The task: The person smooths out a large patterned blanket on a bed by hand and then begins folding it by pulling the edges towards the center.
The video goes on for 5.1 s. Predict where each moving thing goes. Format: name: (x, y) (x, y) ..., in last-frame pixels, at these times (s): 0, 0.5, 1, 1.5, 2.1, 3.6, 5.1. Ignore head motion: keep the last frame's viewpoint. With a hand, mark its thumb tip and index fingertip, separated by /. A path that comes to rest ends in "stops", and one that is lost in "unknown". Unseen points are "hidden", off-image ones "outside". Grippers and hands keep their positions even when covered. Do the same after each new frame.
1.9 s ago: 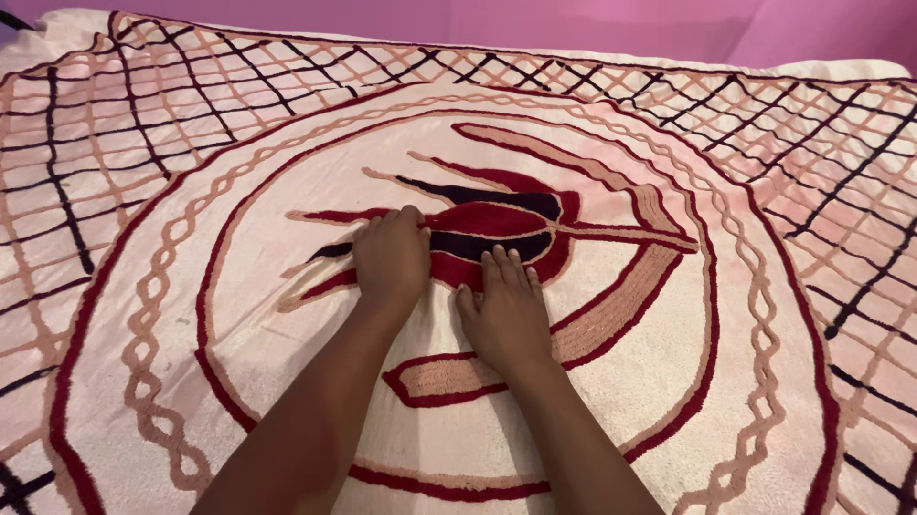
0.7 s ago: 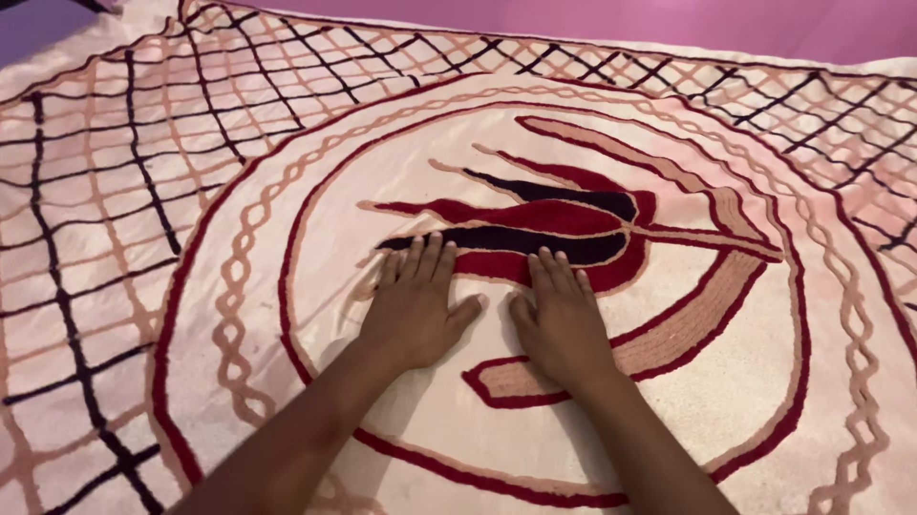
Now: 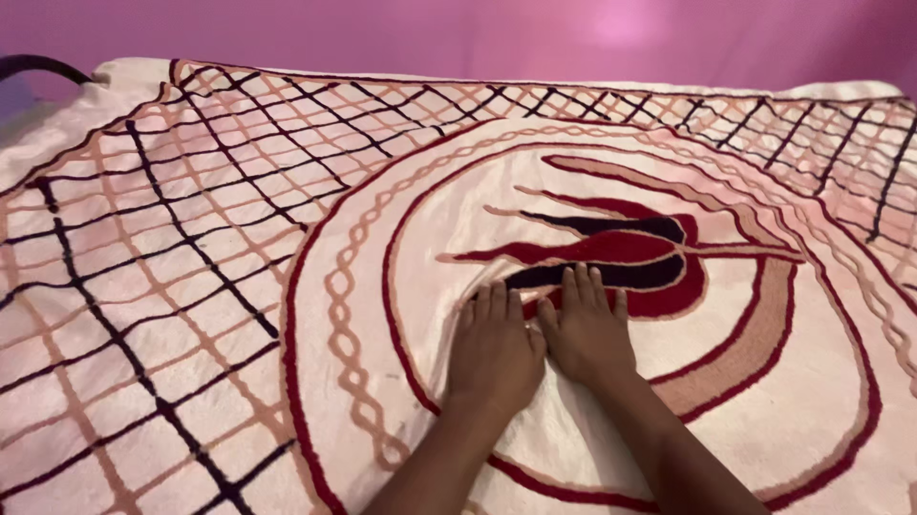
cream patterned blanket with red flower: (602, 246) (580, 248) (571, 252) (576, 255) (585, 262) (578, 267) (570, 270)
left hand: (531, 327)/(506, 286) (523, 329)/(499, 291) (514, 327)/(499, 297) (493, 306)/(482, 283) (434, 296)/(429, 290) (470, 327)/(456, 294) (429, 317)/(415, 278)
right hand: (540, 306)/(573, 267) (538, 306)/(571, 271) (521, 308)/(554, 268) (523, 312)/(554, 271) (516, 310)/(550, 271) (470, 346)/(478, 295) (439, 322)/(460, 287)

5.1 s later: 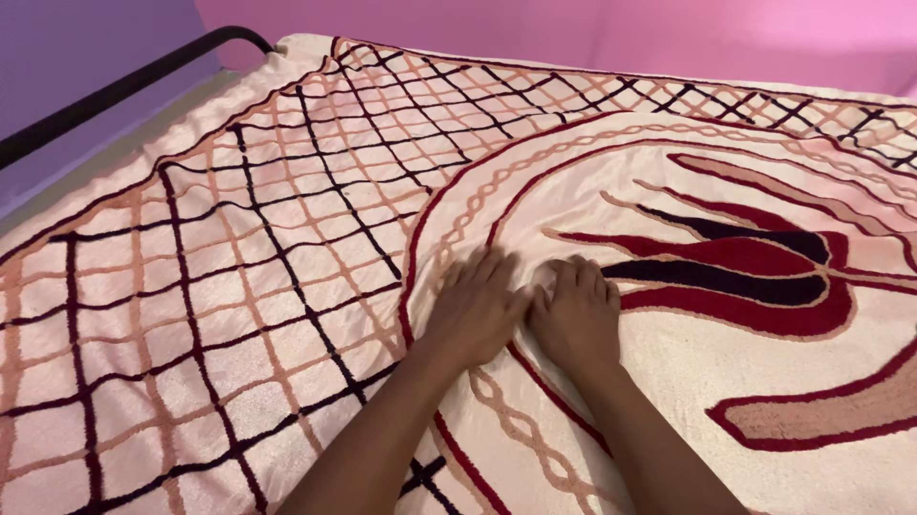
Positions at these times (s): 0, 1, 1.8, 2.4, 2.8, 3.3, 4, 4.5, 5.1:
left hand: (531, 284)/(517, 246) (441, 262)/(431, 245) (499, 312)/(491, 271) (497, 317)/(495, 275) (505, 306)/(488, 259) (415, 271)/(397, 269) (518, 317)/(504, 273) (469, 285)/(445, 252) (434, 256)/(435, 243)
right hand: (536, 293)/(558, 261) (531, 291)/(557, 253) (512, 304)/(510, 275) (524, 303)/(516, 268) (537, 287)/(542, 256) (508, 299)/(521, 262) (535, 284)/(536, 255) stops

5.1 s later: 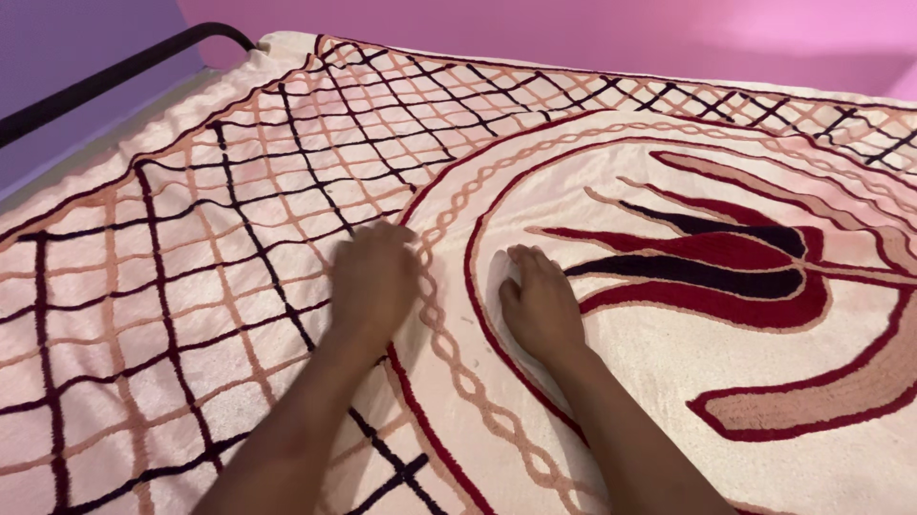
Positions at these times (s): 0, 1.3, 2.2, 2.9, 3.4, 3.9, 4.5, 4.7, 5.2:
cream patterned blanket with red flower: (656, 246) (657, 244) (624, 244) (628, 245) (624, 248) (620, 247) (633, 256) stops
left hand: (411, 255)/(411, 241) (484, 307)/(469, 266) (325, 256)/(320, 259) (325, 254)/(322, 261) (428, 306)/(429, 260) (413, 298)/(381, 250) (320, 258)/(312, 241) (320, 264)/(310, 259) (360, 260)/(371, 233)
right hand: (511, 283)/(514, 249) (503, 287)/(510, 257) (486, 274)/(506, 260) (442, 283)/(475, 249) (443, 284)/(473, 252) (444, 287)/(473, 253) (409, 278)/(436, 248) stops

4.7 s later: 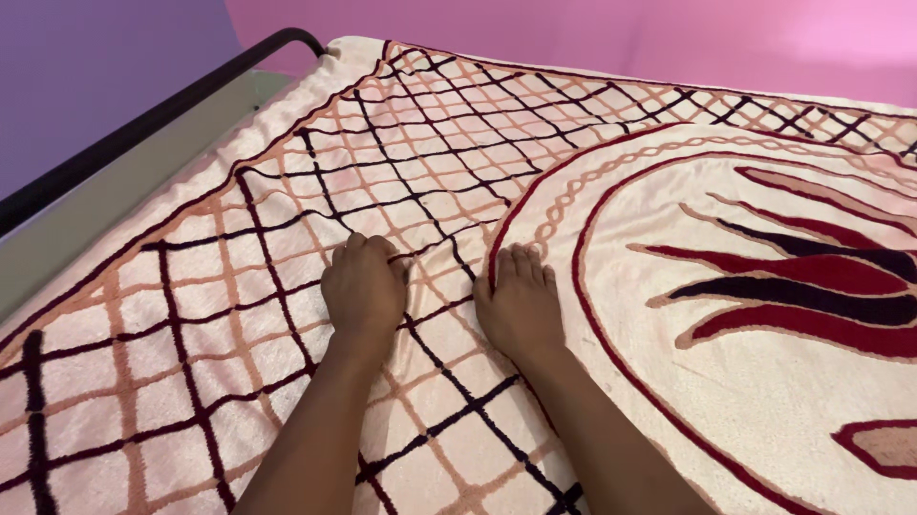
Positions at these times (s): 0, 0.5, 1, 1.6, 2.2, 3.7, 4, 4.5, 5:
cream patterned blanket with red flower: (722, 263) (719, 261) (717, 265) (700, 265) (661, 254) (659, 273) (658, 270) (654, 267) (650, 261)
left hand: (399, 263)/(389, 257) (441, 260)/(450, 234) (453, 286)/(439, 251) (466, 289)/(469, 249) (440, 283)/(421, 238) (335, 270)/(321, 264) (328, 255)/(321, 242) (396, 291)/(382, 252) (302, 255)/(284, 244)
right hand: (482, 278)/(507, 250) (484, 281)/(506, 251) (497, 278)/(503, 255) (489, 272)/(499, 252) (474, 275)/(486, 256) (427, 274)/(449, 241) (414, 286)/(434, 256) (431, 284)/(436, 253) (430, 283)/(435, 251)

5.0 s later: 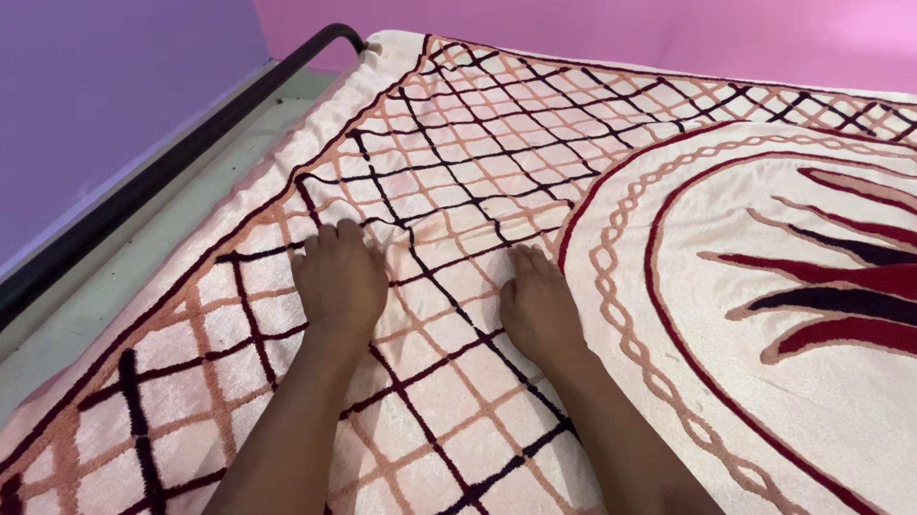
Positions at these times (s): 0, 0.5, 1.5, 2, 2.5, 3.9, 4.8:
cream patterned blanket with red flower: (774, 269) (764, 266) (755, 272) (750, 267) (728, 258) stops
left hand: (376, 251)/(357, 239) (361, 245)/(350, 241) (436, 273)/(400, 227) (429, 273)/(401, 229) (423, 273)/(394, 229) (266, 257)/(255, 252) (389, 312)/(373, 256)
right hand: (511, 282)/(513, 248) (473, 288)/(495, 252) (500, 278)/(525, 238) (448, 293)/(482, 253) (471, 280)/(515, 243) (413, 286)/(450, 249) (415, 292)/(449, 253)

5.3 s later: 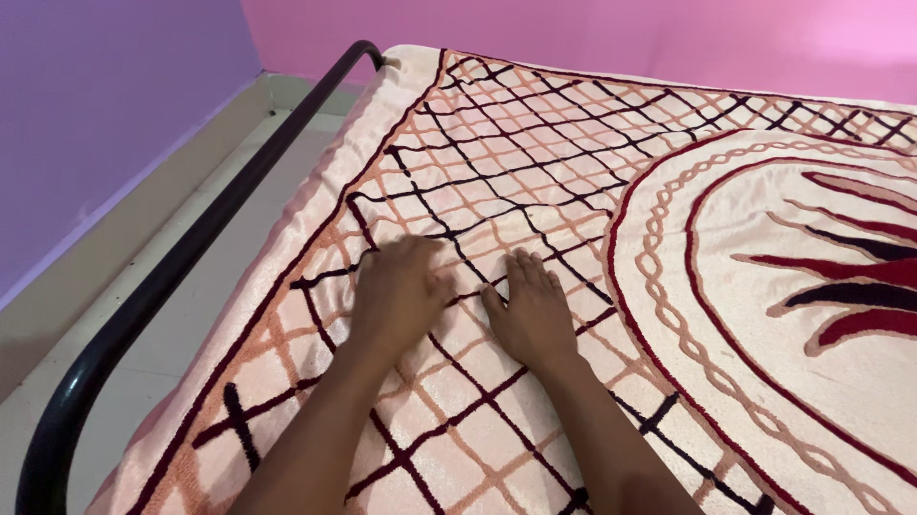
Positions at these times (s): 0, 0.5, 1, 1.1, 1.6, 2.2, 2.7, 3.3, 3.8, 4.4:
cream patterned blanket with red flower: (782, 263) (779, 265) (764, 267) (768, 270) (767, 278) (759, 278) (776, 280) (760, 279) (730, 272) (688, 256)
left hand: (451, 280)/(434, 247) (352, 261)/(334, 244) (327, 251)/(327, 238) (333, 248)/(332, 232) (433, 281)/(406, 246) (275, 264)/(263, 270) (317, 253)/(270, 229) (293, 267)/(254, 291) (302, 247)/(263, 212) (229, 253)/(219, 267)
right hand: (486, 288)/(513, 255) (485, 284)/(513, 252) (443, 275)/(470, 244) (444, 275)/(471, 244) (444, 277)/(476, 245) (372, 314)/(386, 273) (384, 306)/(420, 264) (386, 307)/(435, 261) (353, 310)/(382, 258) (284, 322)/(298, 271)

